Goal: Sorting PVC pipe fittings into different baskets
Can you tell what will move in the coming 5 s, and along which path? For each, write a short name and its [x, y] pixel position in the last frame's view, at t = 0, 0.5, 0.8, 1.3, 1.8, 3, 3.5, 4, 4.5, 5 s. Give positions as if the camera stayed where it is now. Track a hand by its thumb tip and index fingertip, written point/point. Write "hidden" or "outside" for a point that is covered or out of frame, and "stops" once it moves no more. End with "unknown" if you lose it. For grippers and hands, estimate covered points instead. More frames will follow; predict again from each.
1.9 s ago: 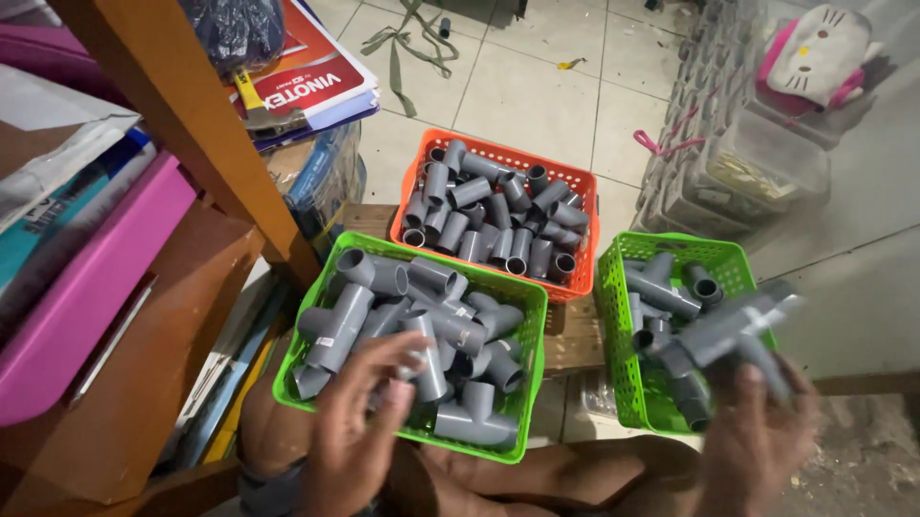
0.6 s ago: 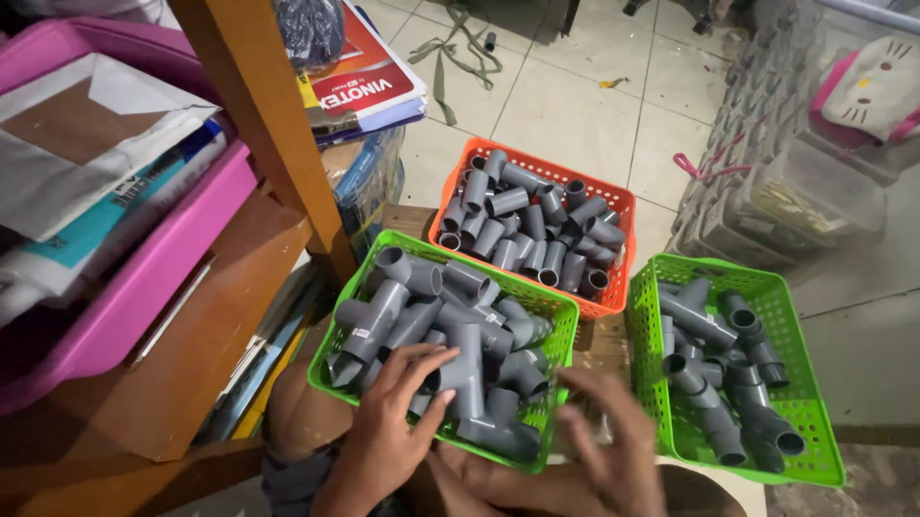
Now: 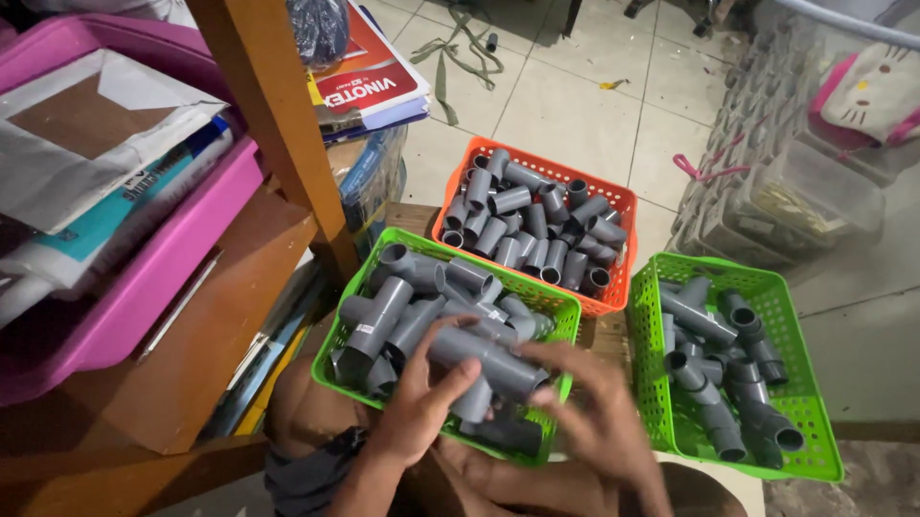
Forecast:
gray PVC tee fitting: [486, 363] [507, 329] [512, 332] [504, 350] [509, 362] [510, 333] [484, 310] [495, 305] [518, 316] [502, 336]
short gray PVC pipe piece: [595, 280] [599, 283] [601, 282] [565, 304] [530, 333] [468, 304] [427, 302] [437, 299] [462, 327] [477, 388]
short gray PVC pipe piece: [574, 270] [574, 270] [574, 270] [574, 270] [574, 270] [574, 261] [561, 293] [565, 302] [567, 298] [521, 287]
left hand: [476, 363]/[474, 322] [500, 338]/[496, 303] [506, 340]/[505, 305] [536, 364]/[523, 310] [538, 374]/[525, 345] [494, 329]/[462, 280] [462, 313]/[447, 291] [471, 314]/[464, 283] [479, 323]/[498, 299] [505, 340]/[505, 296]
right hand: [545, 378]/[525, 345] [592, 281]/[613, 283] [592, 287]/[615, 269] [586, 311]/[603, 267] [530, 356]/[507, 321] [567, 261]/[561, 239] [592, 304]/[595, 271] [588, 317]/[595, 284] [591, 304]/[590, 278] [563, 257]/[555, 238]

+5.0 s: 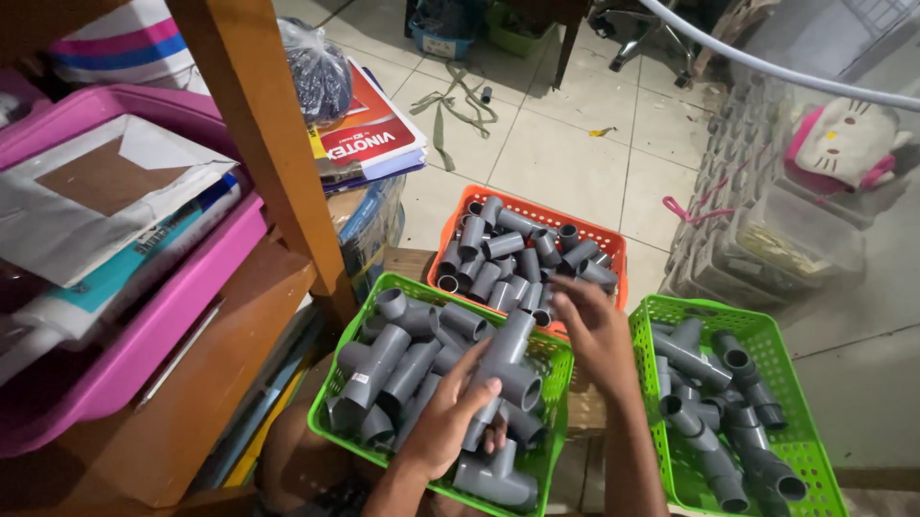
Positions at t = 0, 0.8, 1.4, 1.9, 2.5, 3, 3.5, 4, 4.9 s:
gray PVC tee fitting: [497, 379] [491, 367] [485, 353] [486, 333] [479, 337] [492, 356] [529, 356] [748, 353] [707, 372]
short gray PVC pipe piece: [473, 432] [472, 424] hidden hidden [470, 400] [469, 410] [500, 398] [706, 368] [677, 403]
short gray PVC pipe piece: [516, 329] [505, 321] [497, 318] [490, 284] [489, 289] [518, 310] [560, 312] [793, 339] [730, 345]
short gray PVC pipe piece: hidden [558, 297] [547, 296] [569, 278] [545, 342] [539, 374] [574, 380] [791, 386] [745, 406]
gray PVC tee fitting with sticker: hidden hidden hidden hidden hidden hidden hidden [534, 373] [500, 379]
left hand: [500, 383]/[500, 338] [489, 367]/[496, 335] [482, 362]/[477, 331] [494, 339]/[486, 309] [492, 345]/[476, 303] [482, 347]/[500, 310] [452, 358]/[514, 329] [478, 354]/[519, 341] [494, 348]/[513, 331]
right hand: [556, 300]/[548, 282] [533, 300]/[553, 302] [530, 302]/[547, 285] [581, 279]/[582, 261] [556, 356]/[569, 326] [511, 384]/[533, 327] [564, 373]/[564, 344] [771, 369]/[781, 358] [490, 429]/[505, 374]

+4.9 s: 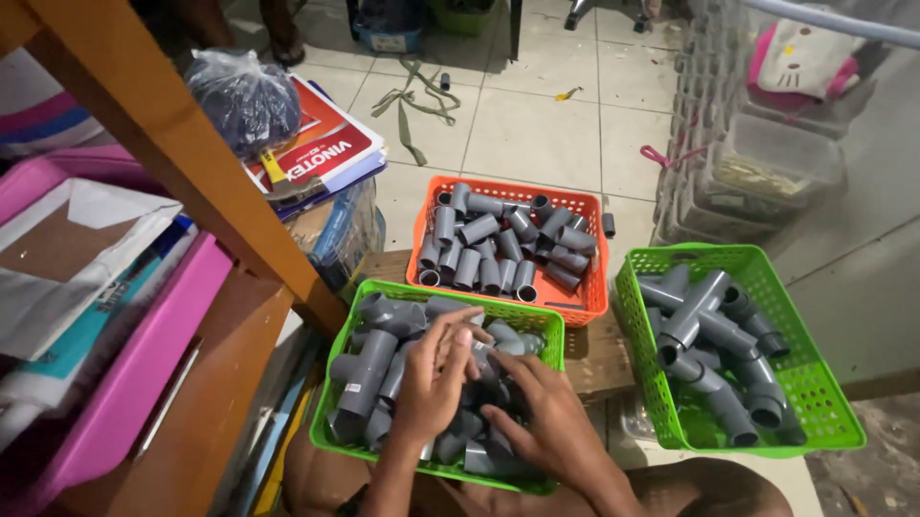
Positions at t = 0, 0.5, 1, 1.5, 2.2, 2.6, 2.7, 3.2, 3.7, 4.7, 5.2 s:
gray PVC tee fitting with sticker: [486, 362] [473, 363] [483, 348] [460, 342] [482, 359] [479, 368] [480, 373] [481, 384] [479, 376] [479, 365] [465, 331]
short gray PVC pipe piece: hidden hidden hidden hidden [561, 248] [548, 262] [528, 287] [492, 321] [473, 322] [452, 315] [412, 319]
short gray PVC pipe piece: hidden hidden hidden hidden hidden hidden hidden hidden hidden [519, 239] [541, 314]
left hand: [467, 333]/[486, 313] [449, 338]/[462, 321] [465, 358]/[456, 318] [459, 350]/[446, 324] [482, 362]/[470, 336] [477, 357]/[473, 342] [478, 358]/[478, 335] [488, 369]/[483, 355] [471, 356]/[459, 328] [466, 348]/[443, 312] [451, 338]/[419, 317]
right hand: [484, 412]/[489, 356] [487, 388]/[496, 349] [524, 346]/[515, 317] [519, 306]/[514, 293] [551, 262]/[567, 226] [552, 264]/[557, 238] [537, 288]/[535, 260] [500, 324]/[498, 295] [519, 288]/[519, 258] [512, 252]/[522, 230] [549, 319]/[551, 295]

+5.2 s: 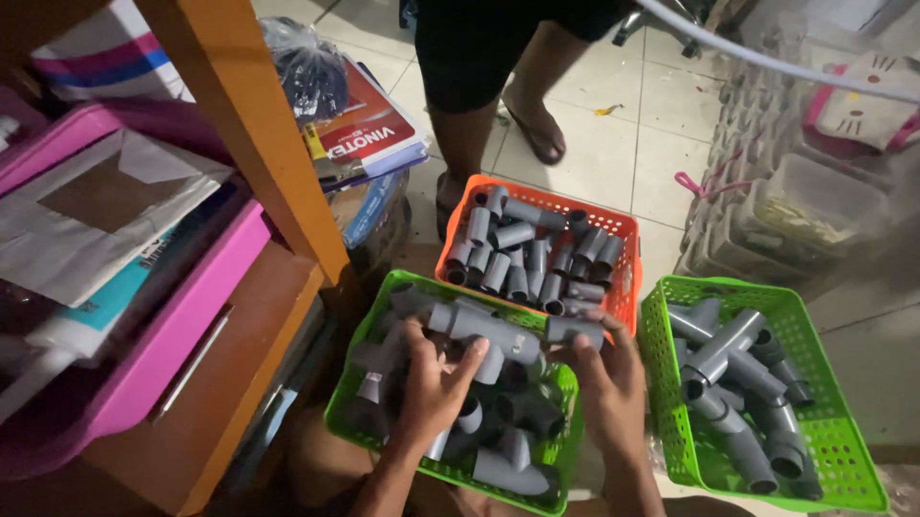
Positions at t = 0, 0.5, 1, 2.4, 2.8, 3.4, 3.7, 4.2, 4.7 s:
gray PVC tee fitting with sticker: [493, 339] [489, 338] [496, 338] [502, 343] [498, 347] [471, 320] [479, 323] [472, 326] [465, 323]
short gray PVC pipe piece: [441, 319] [431, 320] [439, 322] [452, 333] [475, 382] [465, 380] stops
short gray PVC pipe piece: [574, 332] [563, 348] [569, 353] [554, 345] [520, 307] [475, 273] [485, 280] [479, 281] [471, 278]
short gray PVC pipe piece: hidden hidden hidden hidden hidden hidden [550, 277] [567, 272] [517, 334]
left hand: [479, 344]/[447, 318] [465, 342]/[439, 322] [474, 347]/[446, 317] [490, 356]/[461, 306] [503, 376]/[495, 317] [479, 322]/[457, 278] [487, 327]/[470, 278] [480, 330]/[464, 280] [473, 328]/[458, 283]
right hand: [581, 339]/[585, 313] [569, 355]/[568, 327] [580, 358]/[571, 338] [540, 357]/[556, 317] [534, 341]/[532, 309] [534, 276]/[545, 246] [528, 280]/[538, 270] [557, 274]/[562, 253] [532, 346]/[538, 318]

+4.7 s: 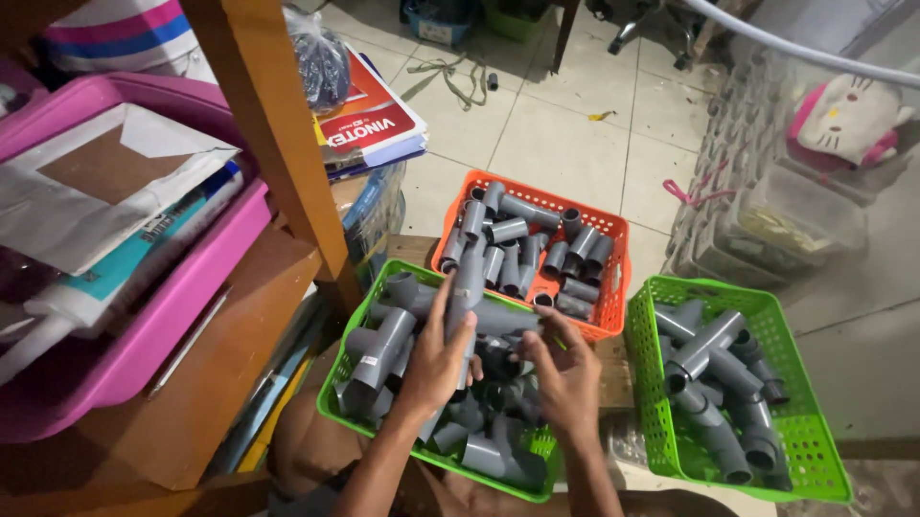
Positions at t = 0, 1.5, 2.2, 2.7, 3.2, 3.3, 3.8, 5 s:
gray PVC tee fitting with sticker: [464, 310] [775, 348] [768, 348] [747, 332] [759, 343] stops
short gray PVC pipe piece: [460, 369] [774, 386] [770, 385] hidden hidden hidden hidden hidden
short gray PVC pipe piece: [471, 267] [775, 314] [768, 310] [748, 303] hidden hidden hidden hidden
short gray PVC pipe piece: [515, 322] [829, 355] hidden hidden [786, 338] stops
left hand: [472, 315]/[457, 272] [468, 324]/[500, 310] [489, 328]/[505, 311] stops
right hand: [527, 335]/[534, 309] [822, 348]/[809, 334] [795, 336]/[798, 338] [768, 314]/[773, 300] [651, 342]/[649, 308] [569, 369]/[565, 329] [524, 384]/[510, 344] [524, 368]/[514, 338]

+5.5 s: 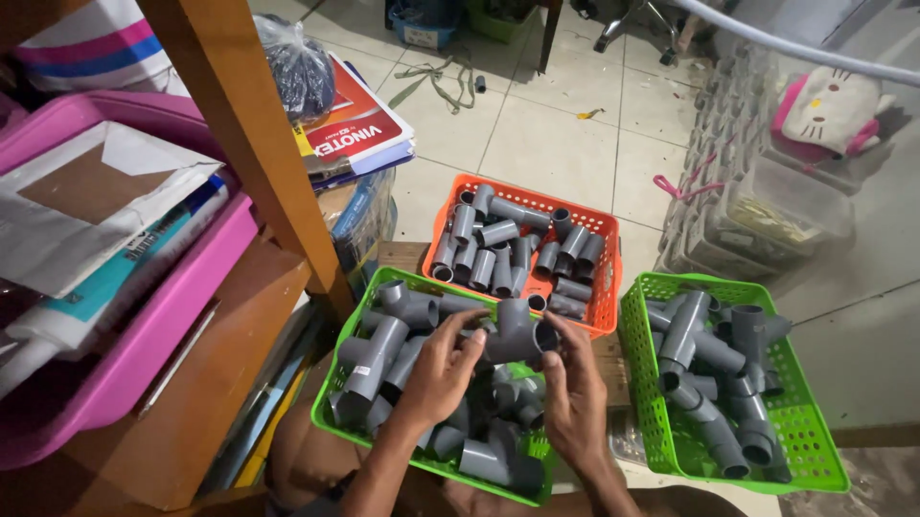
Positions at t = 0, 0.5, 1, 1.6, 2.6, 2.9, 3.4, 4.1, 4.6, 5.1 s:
gray PVC tee fitting: [515, 335] [496, 324] [503, 334] [498, 259] [501, 302] [504, 305] [503, 299] [490, 291] stops
short gray PVC pipe piece: hidden hidden hidden [541, 264] [517, 233] [512, 247] [495, 250] [467, 249] stops
short gray PVC pipe piece: hidden hidden hidden hidden hidden hidden hidden [528, 225] [516, 270] [520, 263]
left hand: [481, 333]/[493, 313] [490, 345]/[481, 328] [503, 344]/[487, 329] [488, 243]/[468, 235] [507, 270]/[502, 287] [511, 273]/[508, 292] [501, 262]/[492, 291] [474, 249]/[476, 244] [470, 241]/[468, 241] [463, 241]/[466, 237]
right hand: [552, 353]/[548, 316] [554, 286]/[546, 260] [513, 278]/[523, 261] [524, 271]/[532, 250] [535, 224]/[532, 212] [523, 237]/[509, 214] [502, 197]/[479, 200] [531, 218]/[539, 222] [538, 261]/[528, 242] [507, 229]/[516, 201]

